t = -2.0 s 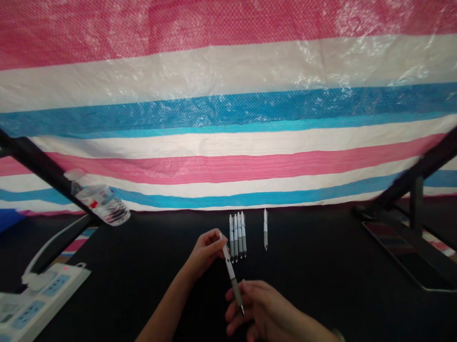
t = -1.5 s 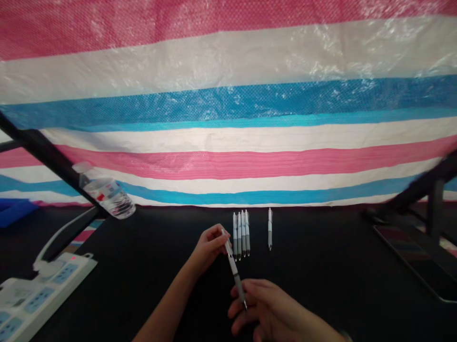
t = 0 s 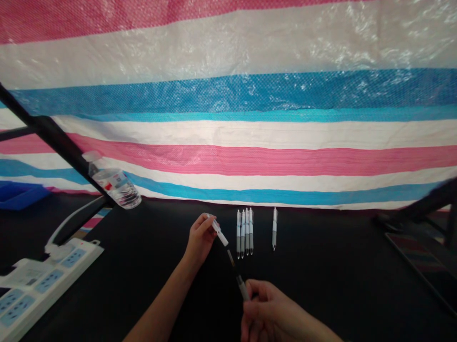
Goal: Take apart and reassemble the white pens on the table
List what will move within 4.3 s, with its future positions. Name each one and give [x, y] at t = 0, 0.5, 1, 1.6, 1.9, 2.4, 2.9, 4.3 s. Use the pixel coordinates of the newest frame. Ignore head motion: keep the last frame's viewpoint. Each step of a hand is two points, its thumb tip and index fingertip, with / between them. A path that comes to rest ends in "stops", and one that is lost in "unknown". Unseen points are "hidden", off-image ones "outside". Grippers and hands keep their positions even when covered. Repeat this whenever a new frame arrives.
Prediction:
white pen with grey grip: [229, 254] [238, 262] [238, 262] [240, 262] [240, 265] [242, 267] [238, 264] [237, 261]
left hand: [215, 218]/[213, 221] [234, 240]/[229, 240] [233, 238]/[229, 238] [236, 244]/[231, 242] [235, 247]/[230, 243] [234, 248]/[231, 243] [231, 244]/[228, 241] [228, 240]/[224, 238]
right hand: [241, 304]/[245, 302] [244, 292]/[248, 295] [246, 285]/[244, 292] [249, 276]/[245, 291] [247, 285]/[253, 294] [252, 272]/[247, 298] [246, 280]/[245, 294] [246, 283]/[246, 294]

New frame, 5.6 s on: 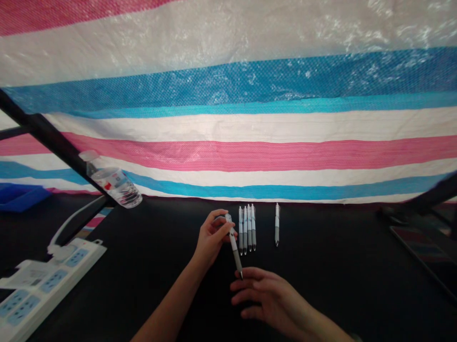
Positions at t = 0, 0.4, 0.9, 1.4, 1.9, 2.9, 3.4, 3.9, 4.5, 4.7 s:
white pen with grey grip: [235, 247] [231, 238] [230, 237] [237, 226] stops
white pen with grey grip: [277, 224] [277, 224] [277, 224] [277, 224] [279, 221] [269, 257] [253, 262] [249, 261] [251, 258] [251, 257]
left hand: [232, 223]/[226, 213] [228, 219]/[221, 210] [226, 217]/[219, 209] [228, 220]/[226, 209] [232, 224]/[235, 218] [251, 244]/[256, 273] [230, 247]/[234, 275] [225, 245]/[230, 275] stops
right hand: [253, 289]/[238, 276] [254, 299]/[242, 291] [254, 301]/[246, 297] [252, 293]/[247, 292] [287, 245]/[267, 230] [285, 260]/[288, 267] [266, 256]/[263, 273] [279, 259]/[276, 281] [280, 259]/[276, 275] [280, 257]/[276, 271]

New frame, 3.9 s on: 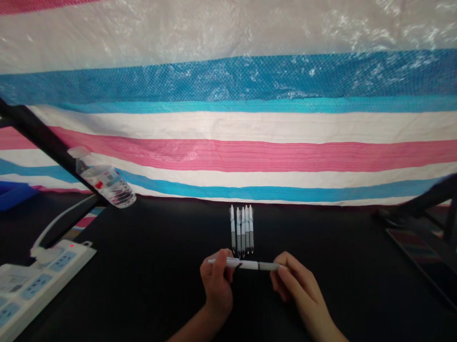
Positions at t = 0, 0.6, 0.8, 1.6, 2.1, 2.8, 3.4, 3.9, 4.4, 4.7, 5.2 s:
white pen with grey grip: [246, 265] [248, 262] [248, 261] [249, 257] [250, 254] [245, 260] [244, 263] [246, 266] [244, 257] [236, 248] [233, 250]
left hand: [221, 248]/[226, 280] [223, 246]/[228, 277] [223, 245]/[227, 276] [219, 242]/[223, 272] [217, 239]/[221, 271] [223, 242]/[227, 272] [223, 242]/[226, 270] [226, 246]/[229, 276] [239, 241]/[245, 232] [234, 230]/[234, 214] [233, 230]/[224, 219]
right hand: [277, 263]/[274, 285] [279, 263]/[274, 279] [278, 261]/[274, 274] [293, 259]/[293, 263] [301, 259]/[301, 261] [274, 273]/[266, 274] [273, 273]/[266, 282] [274, 265]/[282, 300] [263, 270]/[259, 294] [257, 279]/[250, 289] [254, 284]/[251, 288]

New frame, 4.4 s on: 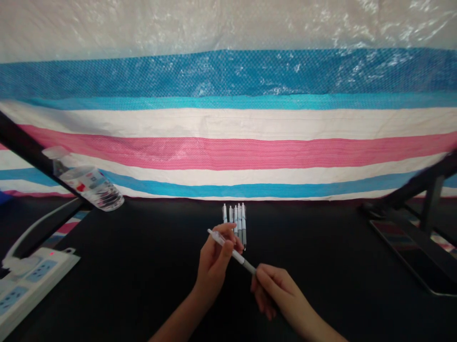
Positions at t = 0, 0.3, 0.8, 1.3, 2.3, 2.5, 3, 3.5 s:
white pen with grey grip: [236, 256] [228, 247] [225, 249] [223, 246] [217, 234] [221, 233] [221, 233] [231, 229]
left hand: [231, 240]/[237, 230] [226, 229]/[226, 213] [226, 229]/[216, 218] [224, 227]/[215, 217] [215, 219]/[199, 202] [217, 227]/[204, 202] [233, 266]/[235, 221] [237, 256]/[241, 237]
right hand: [255, 267]/[252, 291] [249, 277]/[243, 287] [247, 282]/[244, 286] [247, 283]/[243, 286] [247, 283]/[244, 286] [247, 282]/[244, 286] [262, 255]/[257, 256] [266, 258]/[254, 245]

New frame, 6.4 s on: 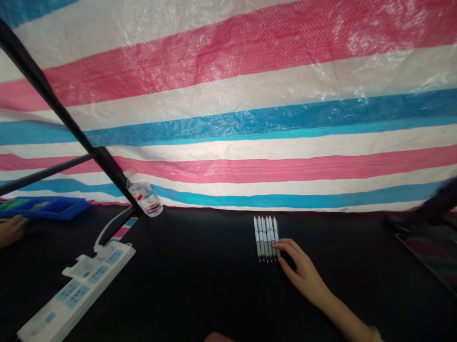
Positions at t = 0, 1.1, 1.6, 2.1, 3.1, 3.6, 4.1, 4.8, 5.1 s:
white pen with grey grip: [257, 238] [257, 238] [257, 238] [257, 238] [259, 241] [267, 238] [263, 249] stops
right hand: [281, 258]/[272, 249] [281, 258]/[272, 250] [281, 258]/[272, 249] [281, 256]/[272, 247] [290, 248]/[284, 243] [272, 260]/[268, 277] [266, 270]/[265, 295] [269, 268]/[264, 282] [268, 270]/[263, 281]

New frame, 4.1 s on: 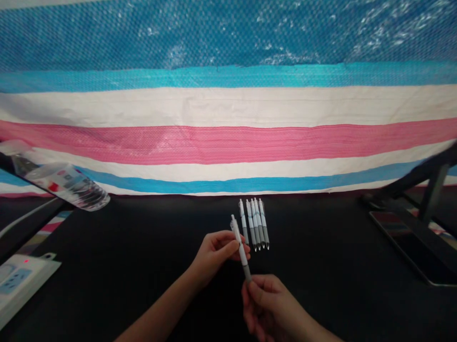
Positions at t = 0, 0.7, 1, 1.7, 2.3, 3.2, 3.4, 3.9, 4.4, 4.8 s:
white pen with grey grip: [242, 253] [240, 252] [240, 252] [239, 252] [233, 252] [239, 258] stops
left hand: [240, 242]/[244, 242] [240, 237]/[241, 236] [240, 237]/[241, 236] [239, 235]/[240, 234] [229, 228]/[230, 229] [239, 245]/[237, 244] [238, 245]/[238, 243] stops
right hand: [244, 277]/[242, 302] [248, 274]/[242, 288] [247, 277]/[241, 286] [247, 278]/[241, 284] [241, 299]/[247, 296] [244, 294]/[250, 293] [247, 283]/[249, 293] [244, 281]/[244, 294] [246, 277]/[237, 288] [247, 278]/[239, 285]

